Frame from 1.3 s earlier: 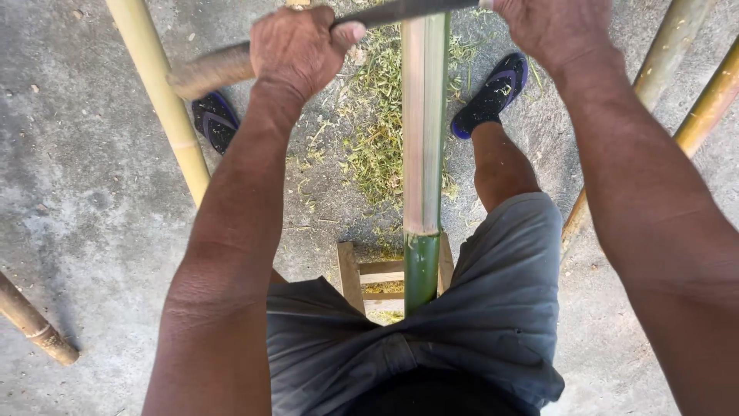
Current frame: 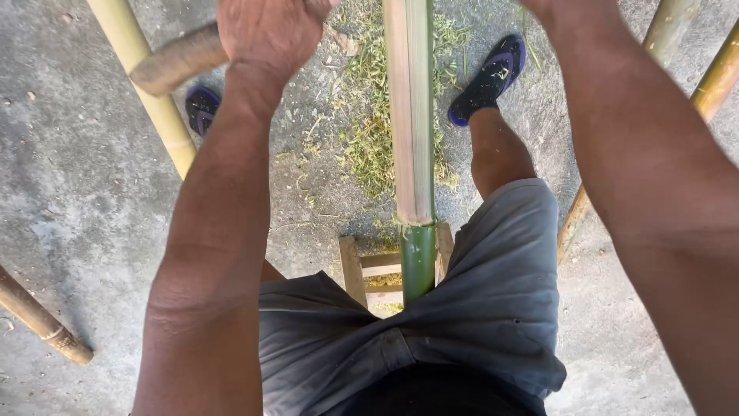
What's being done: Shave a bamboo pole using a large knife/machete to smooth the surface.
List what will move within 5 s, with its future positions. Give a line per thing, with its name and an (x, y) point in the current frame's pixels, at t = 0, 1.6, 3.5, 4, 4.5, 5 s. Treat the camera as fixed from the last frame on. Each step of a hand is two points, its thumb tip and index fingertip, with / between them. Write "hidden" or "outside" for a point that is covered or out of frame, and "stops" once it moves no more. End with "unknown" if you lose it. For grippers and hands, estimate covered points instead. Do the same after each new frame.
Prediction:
machete with wooden handle: (208, 49) (360, 17) (369, 28) (376, 200) (395, 177) (405, 193)
right hand: outside outside outside/(516, 7) (461, 208)/(481, 183) (642, 188)/(690, 163) (562, 229)/(582, 216)

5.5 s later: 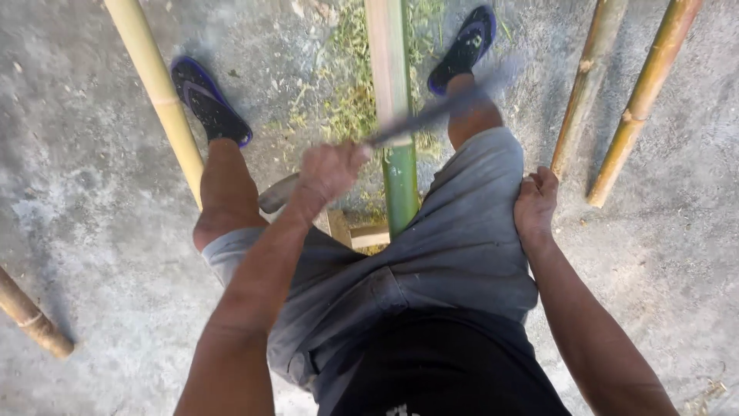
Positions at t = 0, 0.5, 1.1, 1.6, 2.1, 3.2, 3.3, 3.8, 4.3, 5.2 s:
machete with wooden handle: (387, 133) (385, 116) (335, 206) (251, 261) (249, 234) (329, 263) (332, 267) (326, 302) (314, 166) outside
left hand: (368, 151)/(349, 162) (377, 136)/(357, 157) (332, 231)/(308, 240) (267, 284)/(269, 298) (259, 258)/(265, 271) (324, 297)/(314, 290) (329, 303)/(320, 291) (311, 367)/(278, 333) (273, 210)/(245, 184) outside
right hand: (530, 179)/(542, 168) (535, 175)/(546, 165) (484, 199)/(508, 171) (352, 102)/(395, 48) unknown

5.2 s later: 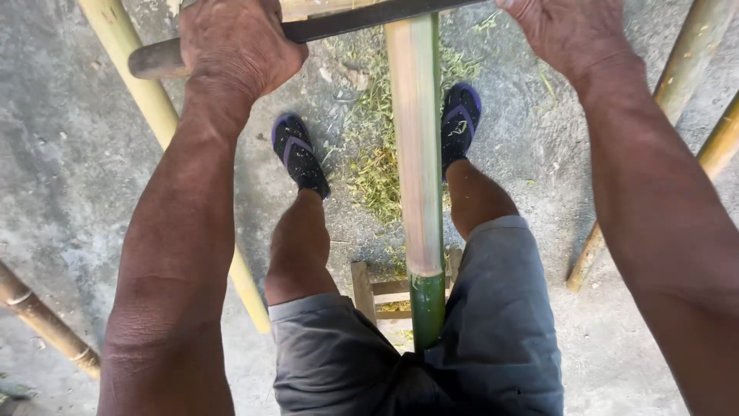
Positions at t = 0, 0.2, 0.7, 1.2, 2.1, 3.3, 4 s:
machete with wooden handle: (344, 22) (354, 73) (361, 54) (357, 44) (371, 10) (376, 46) (362, 88)
left hand: (281, 57)/(259, 63) (288, 91)/(269, 87) (285, 61)/(272, 56) (294, 64)/(282, 60) (302, 43)/(284, 33) (321, 79)/(302, 65) (302, 95)/(289, 99)

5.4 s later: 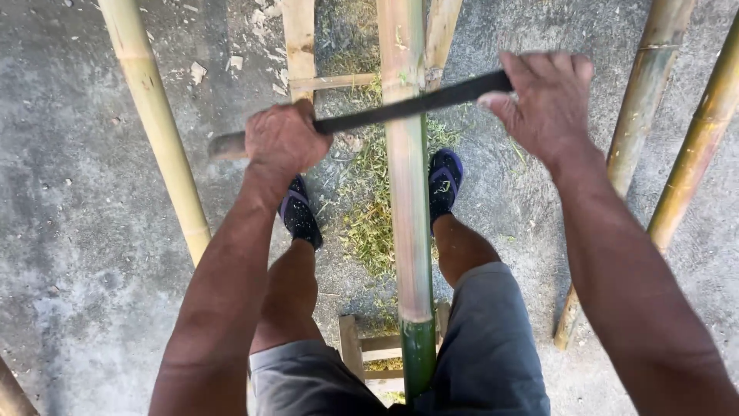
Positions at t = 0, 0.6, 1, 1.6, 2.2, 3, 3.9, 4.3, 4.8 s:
machete with wooden handle: (375, 116) (365, 125) (363, 116) (333, 75) (309, 125) (398, 114) (403, 147) (388, 65) (394, 94)
partly shaved green bamboo pole: (405, 133) (405, 133) (405, 133) (405, 133) (397, 165) (409, 158) (411, 140) stops
left hand: (322, 137)/(309, 131) (309, 128)/(296, 131) (317, 112)/(298, 108) (314, 107)/(295, 104) (315, 168)/(327, 171) (373, 107)/(355, 102) (385, 147)/(363, 150) (365, 85)/(352, 97) (379, 116)/(360, 128)
right hand: (479, 109)/(505, 66) (468, 110)/(487, 72) (479, 116)/(488, 79) (457, 38)/outside (377, 247)/(400, 206) (392, 239)/(436, 195) stops

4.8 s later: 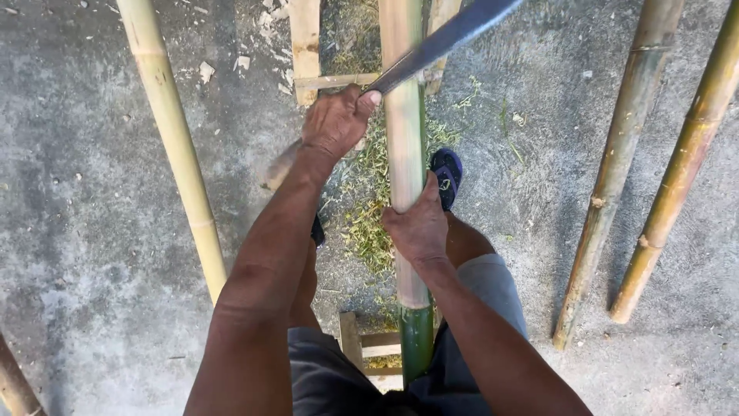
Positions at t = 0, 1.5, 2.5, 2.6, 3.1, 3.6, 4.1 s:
machete with wooden handle: (390, 79) (398, 107) (292, 345) (313, 365) outside outside (321, 402)
partly shaved green bamboo pole: (405, 121) (402, 124) (426, 124) stops
left hand: (376, 98)/(359, 113) (377, 118)/(359, 129) (314, 361)/(309, 360) (335, 386)/(333, 372) outside outside (333, 413)/(332, 404)
right hand: (387, 213)/(431, 172) (387, 214)/(431, 170) (382, 328)/(385, 313) (375, 343)/(372, 314) (725, 410)/(694, 336) (395, 383)/(389, 378) (530, 340)/(522, 348)

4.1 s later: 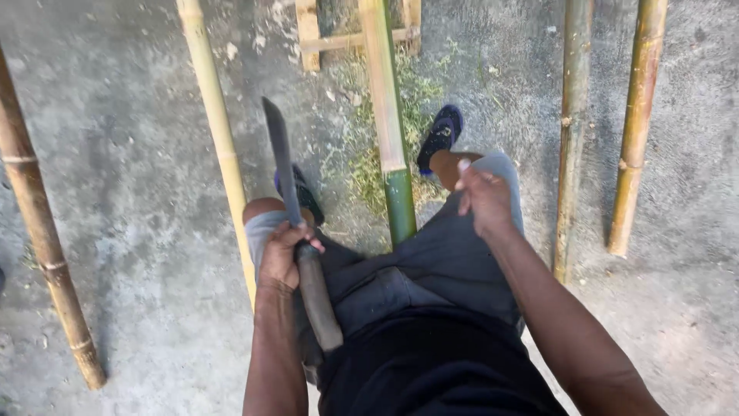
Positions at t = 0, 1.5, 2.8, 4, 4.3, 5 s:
machete with wooden handle: (296, 220) (298, 190) (300, 206) (293, 218) (309, 228) (312, 236)
partly shaved green bamboo pole: (381, 64) (371, 28) (371, 34) (371, 26) (371, 26) (389, 53)
left hand: (304, 229)/(305, 228) (301, 206)/(308, 204) (310, 217)/(311, 214) (306, 220)/(308, 223) (319, 227)/(325, 225) (321, 237)/(324, 239)
right hand: (460, 170)/(460, 186) (373, 183)/(380, 173) (375, 190)/(382, 185) (511, 343)/(513, 337) (534, 291)/(535, 282) (398, 246)/(414, 224)

